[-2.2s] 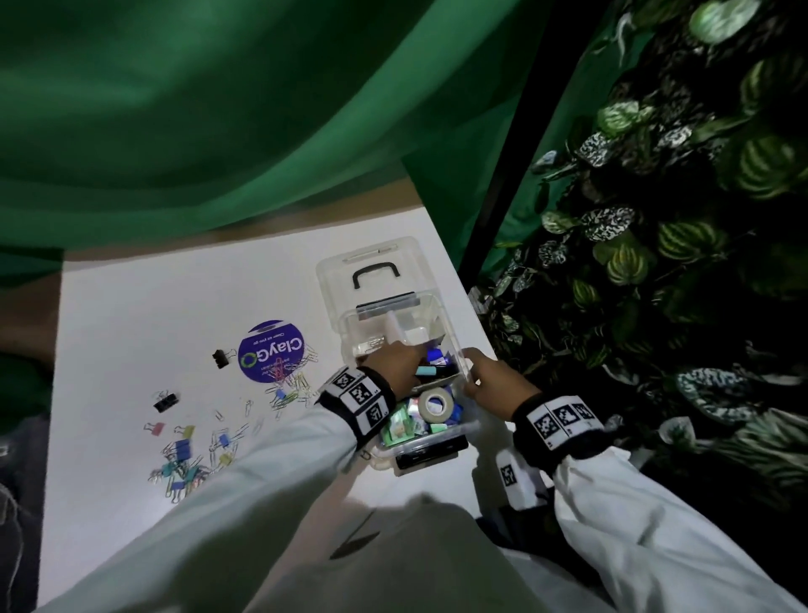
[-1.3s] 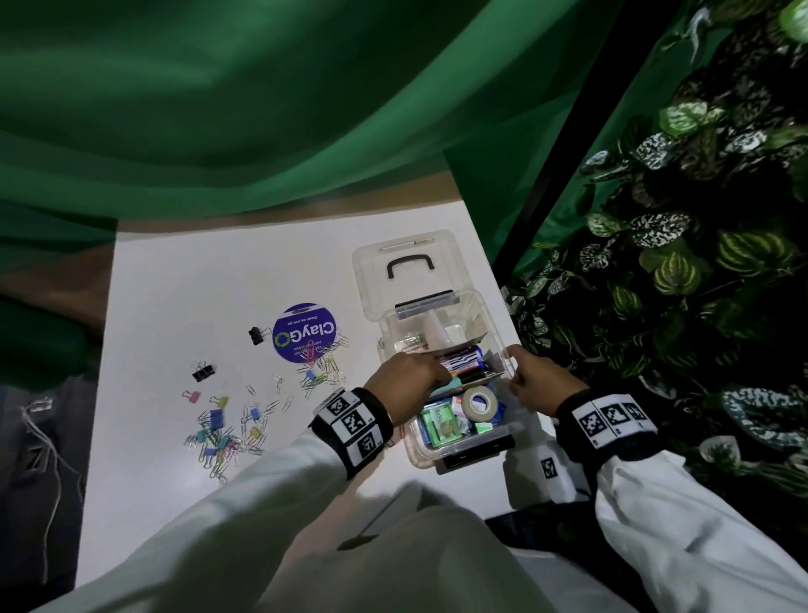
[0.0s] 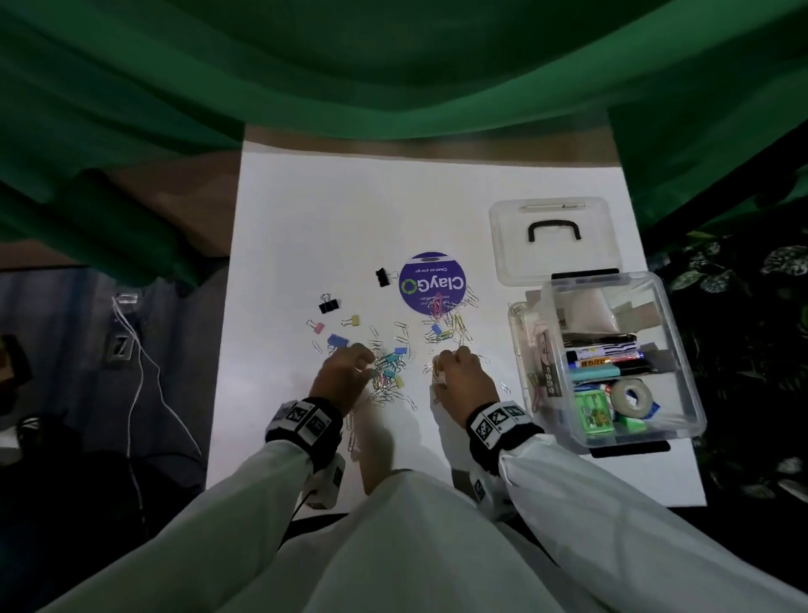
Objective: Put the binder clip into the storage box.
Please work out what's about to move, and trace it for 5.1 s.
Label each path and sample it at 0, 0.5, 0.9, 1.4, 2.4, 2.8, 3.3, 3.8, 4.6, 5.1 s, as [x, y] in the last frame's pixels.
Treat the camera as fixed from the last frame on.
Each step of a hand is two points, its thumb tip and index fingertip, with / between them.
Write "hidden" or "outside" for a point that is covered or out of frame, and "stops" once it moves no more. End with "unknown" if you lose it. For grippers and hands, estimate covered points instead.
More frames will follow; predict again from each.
blue binder clip: [337, 341] [354, 345] [356, 350] hidden hidden hidden hidden hidden hidden hidden
small blue binder clip: [437, 329] [437, 329] hidden hidden [436, 328] [438, 330] [440, 332] hidden hidden [552, 297]
left hand: [365, 375]/[367, 372] [357, 357]/[355, 347] [361, 353]/[359, 352] [363, 376]/[372, 364] [399, 378]/[398, 369] [393, 375]/[397, 372] [390, 365]/[393, 363] [406, 355]/[405, 351] [386, 349]/[391, 351] [494, 281]/[499, 284]
right hand: [439, 385]/[442, 366] [407, 365]/[397, 352] [432, 344]/[429, 343] [415, 359]/[420, 359] [443, 329]/[456, 324] [439, 331]/[441, 324] [436, 334]/[446, 324] [437, 329]/[440, 311] [429, 345]/[420, 329] [545, 298]/[537, 298]

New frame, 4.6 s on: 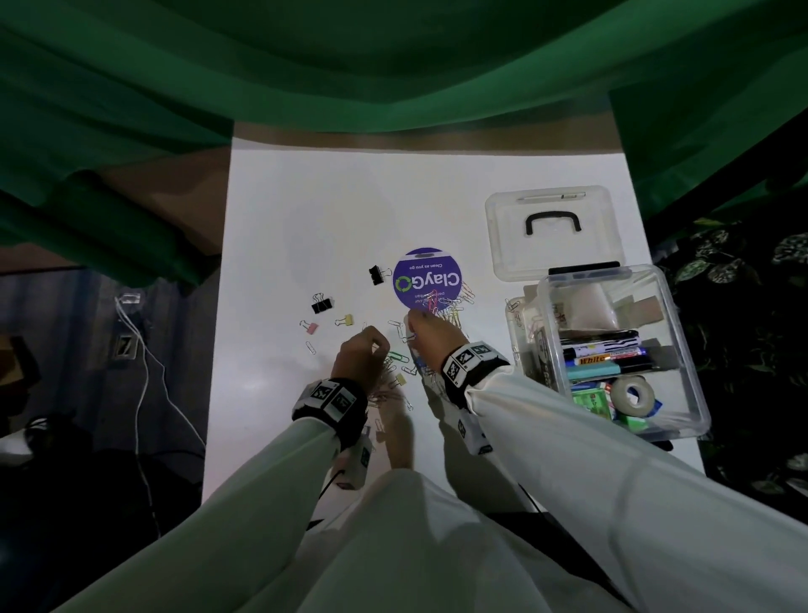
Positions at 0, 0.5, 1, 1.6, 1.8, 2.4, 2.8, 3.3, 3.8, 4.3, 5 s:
large black binder clip: [322, 305] [322, 305] [322, 305] [322, 305] [321, 304] [281, 302] hidden hidden hidden hidden hidden
small blue binder clip: hidden [550, 294] [644, 291] hidden hidden hidden hidden hidden hidden hidden hidden
left hand: [380, 349]/[385, 352] [488, 279]/[492, 281] [635, 285]/[625, 278] [359, 281]/[370, 271] [326, 311]/[319, 300] [285, 309]/[285, 305] [315, 332]/[309, 328] [331, 347]/[341, 336] [370, 382]/[363, 375] [369, 375]/[355, 373] [636, 290]/[649, 280]
right hand: [424, 344]/[415, 327] [541, 295]/[532, 296] [666, 296]/[644, 281] [463, 298]/[452, 290] [396, 303]/[386, 285] [359, 296]/[357, 282] [352, 323]/[347, 313] [408, 324]/[396, 335] [425, 344]/[439, 358] [414, 369]/[425, 364] [648, 302]/[638, 294]

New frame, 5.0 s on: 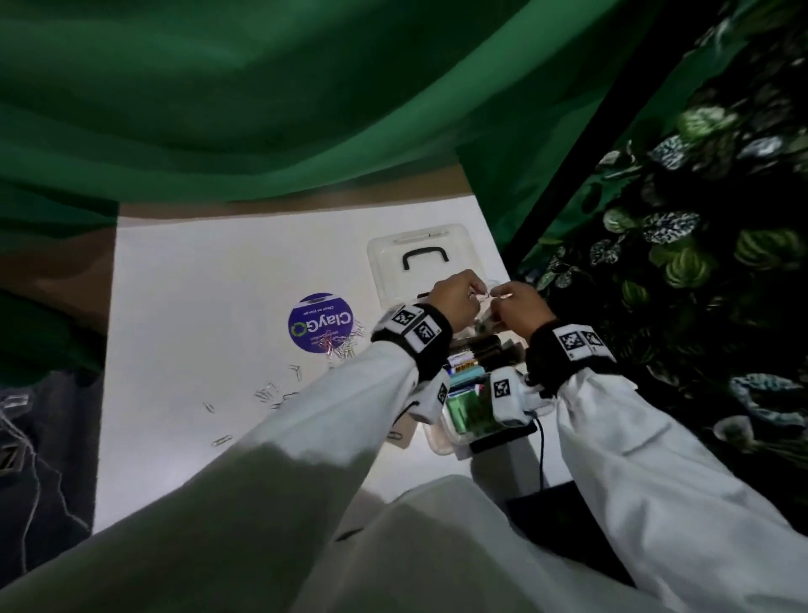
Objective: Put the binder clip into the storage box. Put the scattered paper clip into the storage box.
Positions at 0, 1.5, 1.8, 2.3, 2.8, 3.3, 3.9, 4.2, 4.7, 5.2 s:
clear plastic storage box: [480, 369] [480, 369] [480, 369] [480, 369] [477, 359] [499, 349] stops
bunch of colored paper clips: [278, 397] [278, 397] [278, 397] [278, 397] [278, 397] [278, 397] [326, 407] [305, 406] [287, 420] [303, 408]
left hand: [474, 300]/[484, 291] [266, 471]/[272, 458] [281, 451]/[288, 443] [465, 310]/[476, 297] [381, 350]/[385, 318] [416, 412]/[428, 375] [289, 410]/[272, 377] [249, 413]/[210, 395] [217, 469]/[176, 452] [261, 486]/[234, 418]
right hand: [490, 309]/[484, 304] [311, 421]/[305, 407] [333, 411]/[326, 405] [503, 311]/[495, 296] [423, 413]/[437, 401] [471, 402]/[477, 385] [405, 420]/[411, 392] [354, 432]/[353, 395] [329, 367]/[335, 334] [351, 430]/[356, 372]

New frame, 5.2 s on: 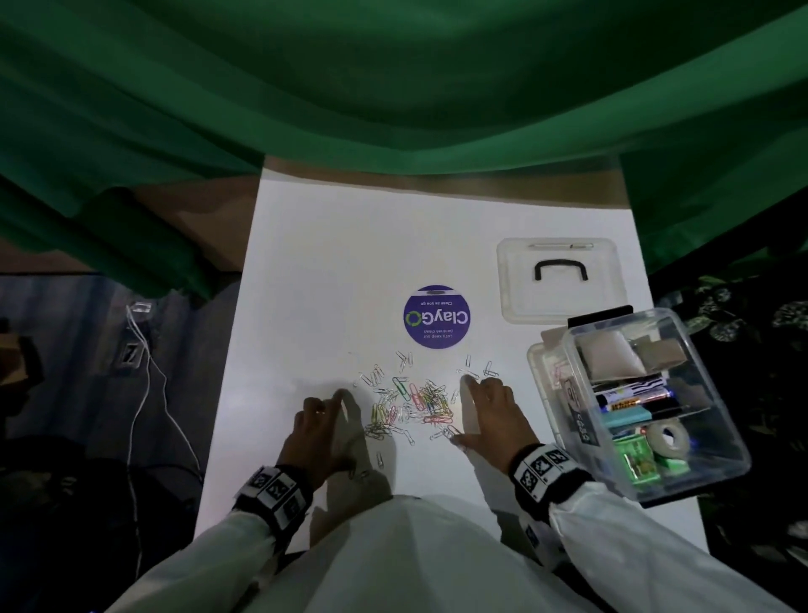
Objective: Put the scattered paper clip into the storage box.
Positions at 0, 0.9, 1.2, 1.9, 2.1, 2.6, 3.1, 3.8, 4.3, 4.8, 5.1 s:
bunch of colored paper clips: [410, 404] [472, 408] [617, 372] [411, 384] [411, 384] [443, 404] [425, 408] [420, 410] [419, 406] [428, 422] [436, 406]
left hand: [356, 467]/[340, 393] [441, 380]/[455, 372] [578, 360]/[600, 350] [514, 351]/[526, 344] [453, 375]/[455, 342] [417, 425]/[406, 384] [356, 450]/[357, 435] [313, 475]/[311, 469] [404, 397]/[391, 357] [408, 451]/[407, 388] [418, 413]/[421, 406]
right hand: [452, 439]/[467, 380] [515, 385]/[509, 383] [617, 347]/[616, 344] [543, 405]/[529, 387] [515, 396]/[534, 358] [497, 439]/[497, 402] [451, 424]/[445, 413] [440, 453]/[408, 443] [435, 406]/[436, 369] [445, 453]/[459, 401] [460, 415]/[451, 403]

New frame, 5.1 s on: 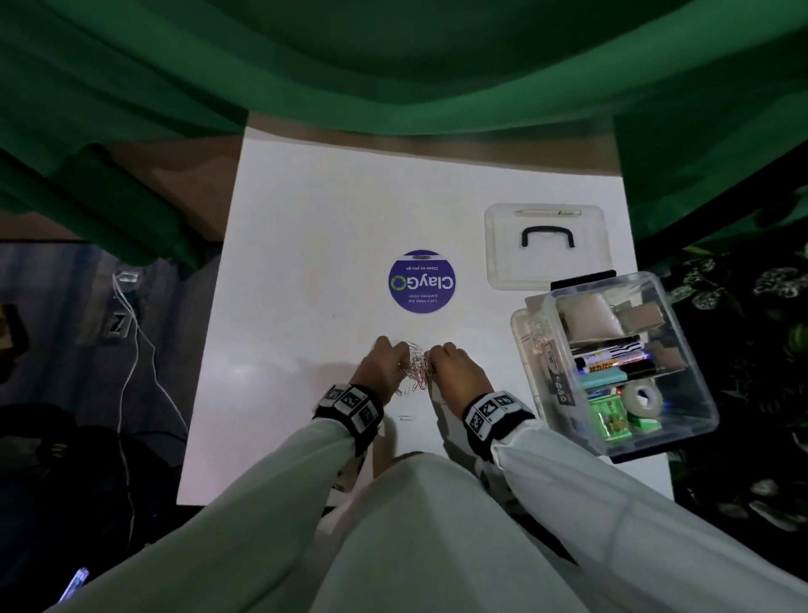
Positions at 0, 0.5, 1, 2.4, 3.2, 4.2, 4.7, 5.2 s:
bunch of colored paper clips: [418, 367] [449, 377] hidden [435, 372] hidden [411, 372] [410, 372] [419, 370]
left hand: [401, 374]/[403, 368] [461, 340]/[463, 341] [575, 309]/[589, 303] [419, 373]/[418, 371] [563, 312]/[572, 297] [379, 402]/[379, 358] [389, 387]/[393, 353] [408, 380]/[415, 360]
right hand: [442, 377]/[433, 365] [512, 351]/[512, 345] [597, 317]/[595, 303] [463, 366]/[462, 365] [604, 312]/[596, 298] [445, 404]/[443, 368] [428, 393]/[436, 345] [433, 380]/[432, 380]

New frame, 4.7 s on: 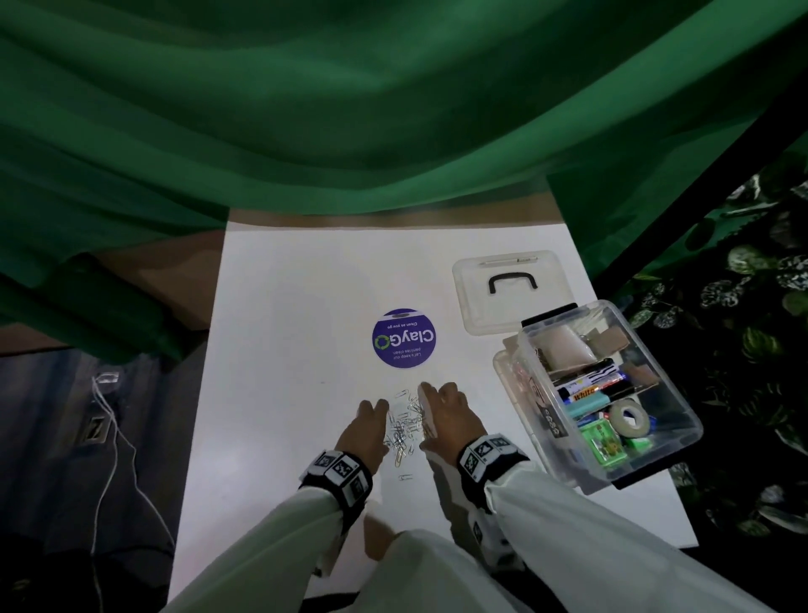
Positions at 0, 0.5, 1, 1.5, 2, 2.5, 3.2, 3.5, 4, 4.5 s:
bunch of colored paper clips: [404, 427] [413, 424] [427, 428] [433, 432] [439, 437] [419, 429] [417, 419] [432, 407] [555, 319] [557, 327]
left hand: [385, 447]/[385, 411] [403, 436]/[407, 415] [411, 429]/[409, 429] [546, 341]/[554, 340] [432, 426]/[430, 423] [409, 468]/[400, 451] [405, 422]/[406, 417] [401, 418]/[408, 417] [538, 326]/[539, 323] [537, 331]/[543, 334]
right hand: [425, 447]/[425, 397] [428, 432]/[426, 432] [521, 359]/[518, 358] [578, 339]/[571, 340] [475, 529]/[475, 496] [432, 465]/[438, 431] [432, 424]/[430, 423] [446, 410]/[443, 409] [562, 330]/[569, 328] [575, 333]/[572, 329]

